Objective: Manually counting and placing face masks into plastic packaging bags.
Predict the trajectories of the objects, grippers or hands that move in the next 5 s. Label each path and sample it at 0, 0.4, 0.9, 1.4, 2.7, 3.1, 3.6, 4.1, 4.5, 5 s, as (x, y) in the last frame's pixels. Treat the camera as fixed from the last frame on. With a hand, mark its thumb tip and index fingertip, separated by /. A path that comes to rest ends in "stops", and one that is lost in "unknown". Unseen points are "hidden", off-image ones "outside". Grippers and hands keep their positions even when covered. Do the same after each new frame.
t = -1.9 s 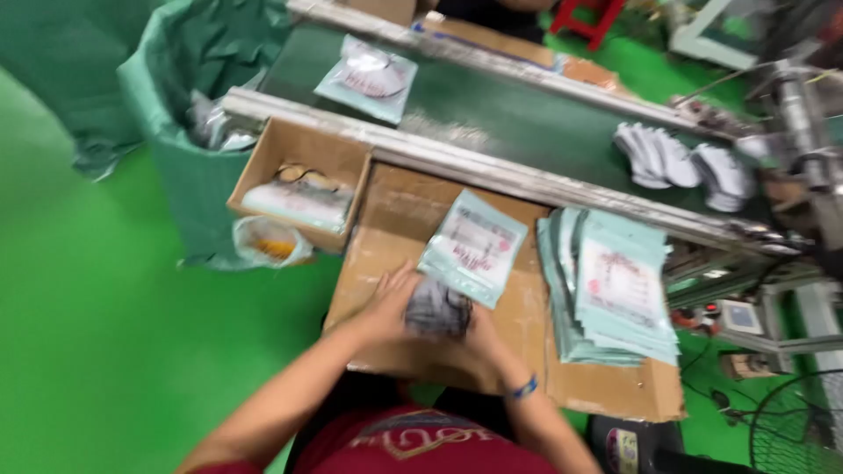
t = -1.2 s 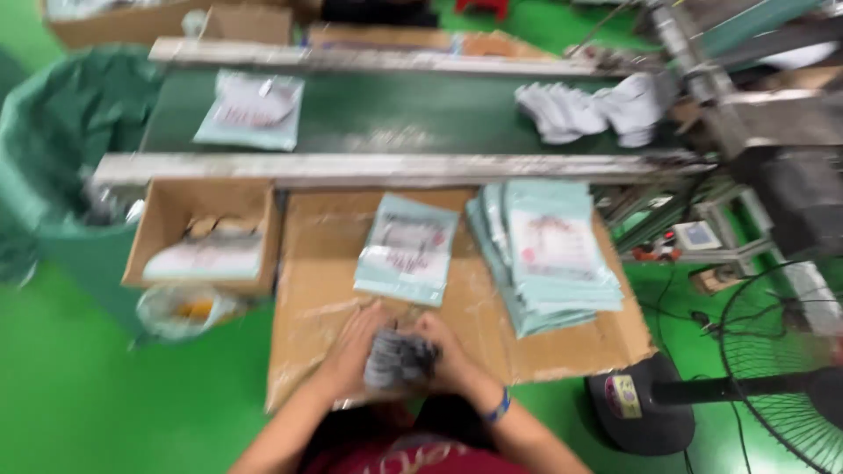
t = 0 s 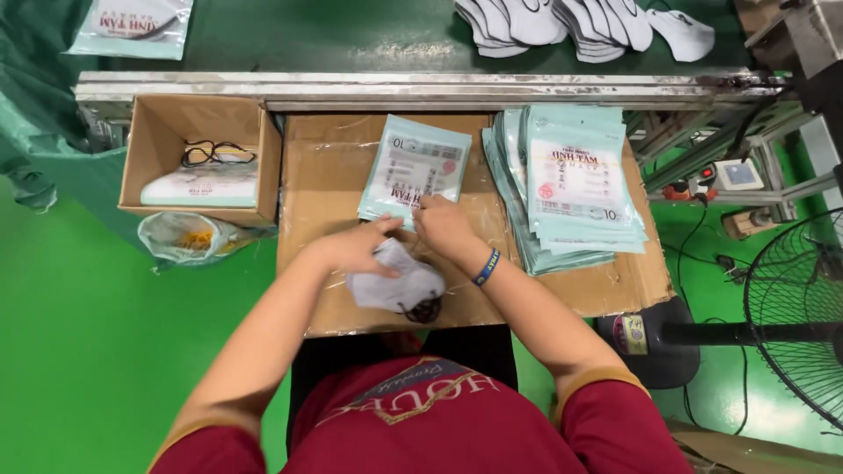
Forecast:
stack of grey face masks: (398, 283) (401, 297) (392, 303) (329, 249) (420, 348) (433, 358) (412, 236) outside stops
teal plastic packaging bag: (416, 171) (407, 178) (387, 181) (389, 207) (428, 330) (437, 342) (411, 213) outside stops
stack of grey face masks: (507, 24) (507, 24) (507, 24) (507, 24) (507, 24) (507, 24) (507, 24) (507, 24) (507, 24) (403, 9)
left hand: (392, 283)/(391, 256) (408, 300)/(411, 276) (408, 296)/(411, 281) (353, 237)/(352, 222) (419, 311)/(411, 286) (420, 316)/(407, 311) (354, 202)/(360, 192) (313, 126)/(310, 120) (385, 128)/(384, 120) outside/(342, 28)
right hand: (415, 218)/(419, 218) (420, 231)/(421, 225) (397, 206)/(380, 194) (391, 217)/(386, 196) (452, 303)/(448, 298) (470, 305)/(463, 301) (585, 275)/(576, 207) unknown

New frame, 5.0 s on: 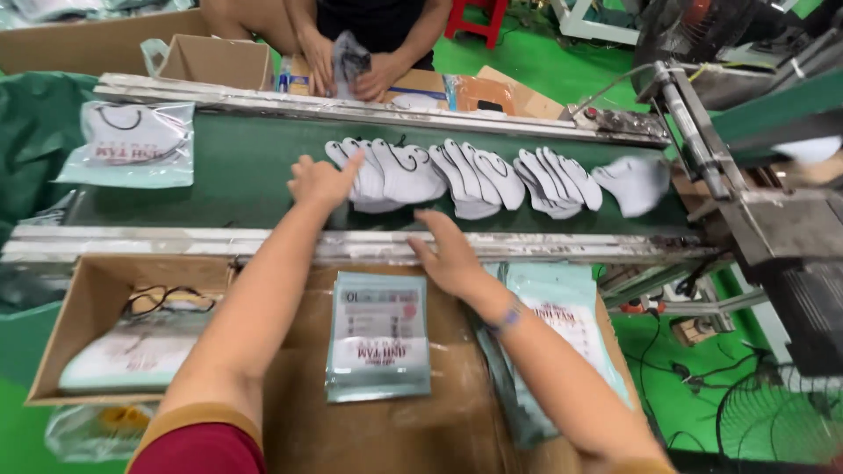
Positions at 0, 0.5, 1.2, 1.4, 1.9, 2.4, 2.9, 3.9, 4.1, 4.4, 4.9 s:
stack of grey face masks: (389, 174) (394, 178) (327, 415) (329, 457) outside (383, 470) (373, 459) (332, 419) (336, 398) (351, 371) (319, 317)
teal plastic packaging bag: (378, 334) (378, 334) (378, 334) (378, 334) (378, 334) (378, 334) (371, 322) (371, 369) (411, 357) (375, 358) (404, 466)
left hand: (363, 158)/(325, 176) (396, 187)/(362, 158) (320, 436)/(317, 403) (329, 454)/(331, 403) (351, 469)/(346, 421) outside/(371, 458) (357, 469)/(363, 391) (315, 442)/(326, 417) (331, 408)/(332, 392) (349, 409)/(365, 407) outside
right hand: (416, 240)/(424, 222) (428, 198)/(434, 186) (377, 460)/(368, 404) outside/(345, 417) (372, 463)/(358, 426) (390, 449)/(384, 411) (385, 387)/(378, 378) (380, 383)/(360, 374) (356, 396)/(349, 368) (334, 435)/(331, 398) (409, 464)/(401, 446)

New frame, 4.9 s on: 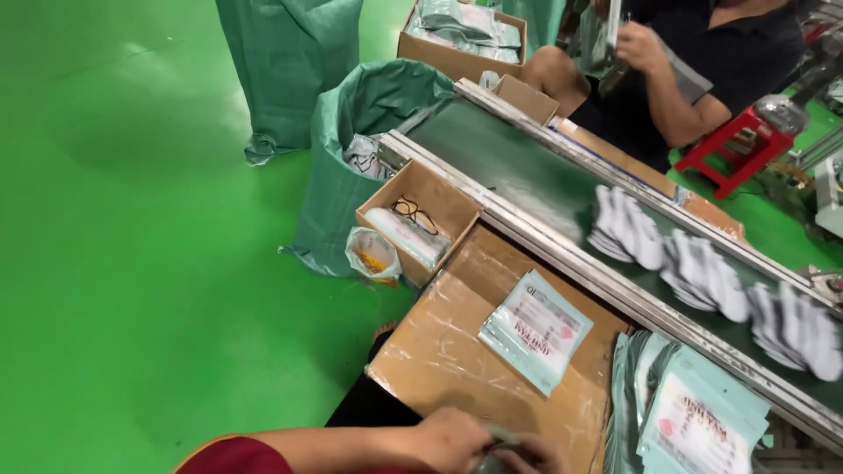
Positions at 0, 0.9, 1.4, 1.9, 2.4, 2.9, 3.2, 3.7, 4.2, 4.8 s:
stack of grey face masks: (514, 296) (511, 216) (503, 148) stops
teal plastic packaging bag: (498, 454) (504, 201) (495, 147) stops
stack of grey face masks: (627, 226) (627, 226) (635, 226) (591, 293) (487, 396) (539, 379) (489, 405) (496, 426) (515, 375) (539, 359)
teal plastic packaging bag: (535, 330) (535, 330) (535, 330) (535, 330) (535, 330) (535, 330) (535, 330) (551, 328) (547, 333) (530, 361)
left hand: (478, 460)/(477, 451) (492, 178)/(484, 172) (636, 226)/(599, 209) (571, 312)/(589, 259) (484, 406)/(501, 358) (495, 407)/(522, 339) (475, 404)/(498, 397) (500, 428)/(517, 393) (498, 373)/(511, 367) (506, 367)/(519, 367)
right hand: (502, 457)/(502, 439) (648, 276)/(649, 270) (626, 255)/(639, 254) (590, 333)/(596, 313) (498, 390)/(506, 374) (509, 399)/(507, 375) (536, 372)/(536, 352) (534, 371)/(536, 363) (557, 356)/(547, 342) (505, 381)/(515, 346)

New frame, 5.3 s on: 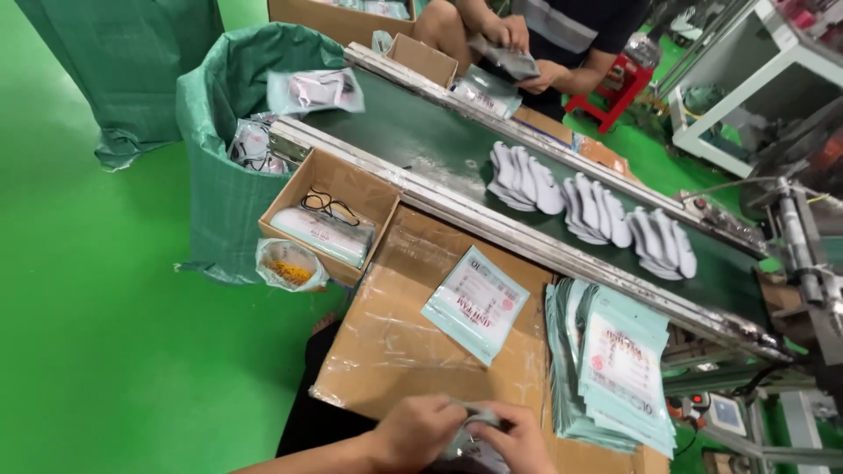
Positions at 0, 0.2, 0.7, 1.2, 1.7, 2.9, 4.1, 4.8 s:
stack of grey face masks: (472, 452) (467, 453) (461, 396) (356, 99) stops
teal plastic packaging bag: (472, 441) (468, 440) (467, 379) (351, 105) stops
stack of grey face masks: (526, 180) (526, 180) (526, 180) (526, 180) (535, 182) (428, 378) (449, 373) (456, 350)
teal plastic packaging bag: (476, 303) (476, 303) (476, 303) (476, 303) (476, 303) (476, 303) (483, 312) (483, 334)
left hand: (449, 440)/(447, 430) (464, 415)/(469, 382) (458, 327)/(454, 324) (484, 164)/(457, 158) (533, 196)/(509, 162) (417, 407)/(426, 338) (435, 366)/(445, 358) (444, 342)/(450, 326)
right hand: (470, 440)/(464, 418) (479, 419)/(477, 408) (529, 353)/(526, 344) (546, 206)/(553, 202) (543, 208)/(553, 205) (472, 377)/(478, 358) (482, 321)/(471, 314) (467, 347)/(470, 316)

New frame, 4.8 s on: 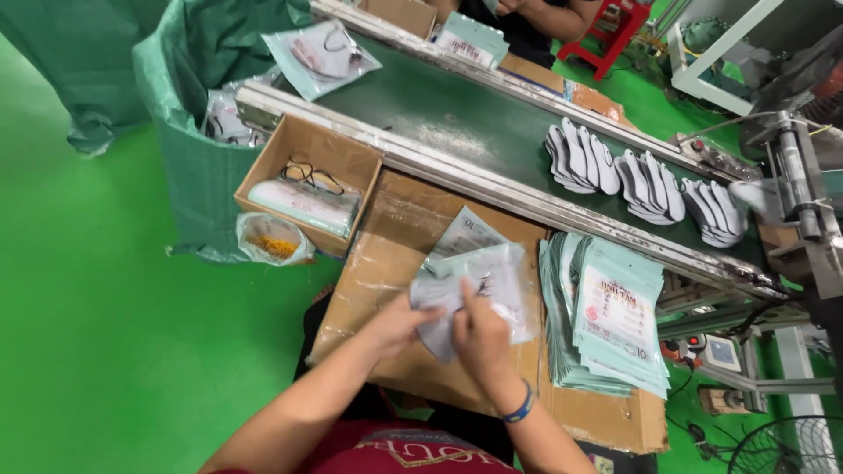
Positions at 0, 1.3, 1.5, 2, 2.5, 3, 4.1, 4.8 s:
stack of grey face masks: (450, 309) (467, 412) (470, 411) (376, 77) (347, 55) (347, 55) hidden hidden
teal plastic packaging bag: (477, 292) (468, 398) (471, 398) (364, 64) (338, 54) (338, 54) hidden hidden
stack of grey face masks: (581, 158) (581, 158) (581, 158) (581, 158) (519, 123) (489, 226) (450, 390) (447, 358)
teal plastic packaging bag: (464, 232) (464, 232) (464, 232) (464, 232) (464, 232) (464, 232) (464, 232) (490, 247)
left hand: (438, 303)/(443, 286) (462, 380)/(460, 371) (461, 375)/(456, 368) (369, 69)/(350, 73) (526, 137)/(495, 107) (474, 243)/(482, 186) (438, 391)/(457, 348) (452, 356)/(453, 339)
right hand: (460, 307)/(462, 275) (481, 380)/(477, 376) (506, 375)/(503, 373) (544, 164)/(548, 158) (512, 155)/(523, 152) (510, 260)/(503, 240) (437, 365)/(439, 349) (477, 287)/(479, 276)

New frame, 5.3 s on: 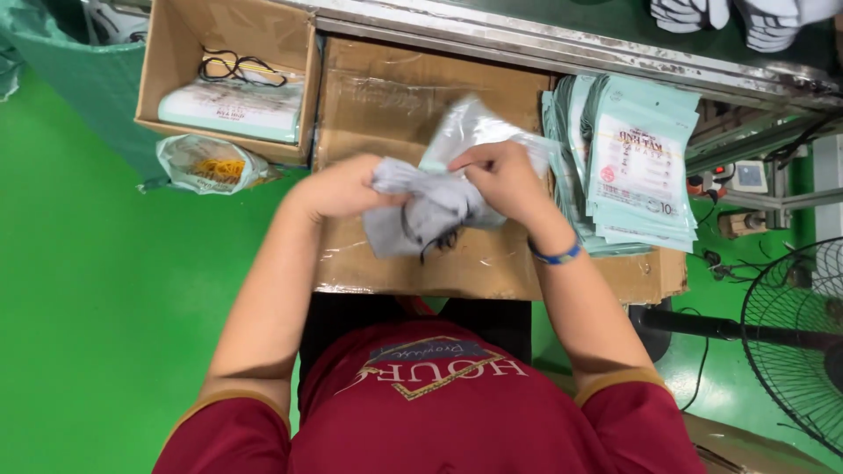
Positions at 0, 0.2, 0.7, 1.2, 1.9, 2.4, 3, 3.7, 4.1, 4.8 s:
stack of grey face masks: (419, 208) (410, 188) (468, 225) (466, 310) (496, 304) (486, 261) outside stops
teal plastic packaging bag: (485, 147) (518, 145) (452, 225) (465, 297) (498, 294) (490, 247) outside stops
bundle of teal packaging bags: (644, 161) (644, 161) (644, 161) (644, 161) (644, 161) (644, 161) (559, 168) (429, 176) (408, 187) (484, 169)
left hand: (406, 209)/(420, 196) (411, 183)/(416, 170) (425, 261)/(441, 250) (460, 289)/(456, 259) (489, 286)/(479, 274) (448, 208)/(459, 200) (539, 134)/(517, 134) (456, 191)/(447, 175) (318, 47)/(315, 43) (532, 40)/(513, 2)
right hand: (470, 170)/(455, 167) (449, 176)/(446, 148) (426, 274)/(419, 229) (479, 287)/(475, 278) (543, 284)/(539, 273) (614, 224)/(614, 218) (615, 172)/(626, 180) (463, 198)/(456, 185) (460, 220)/(455, 205) (647, 21)/(670, 7)

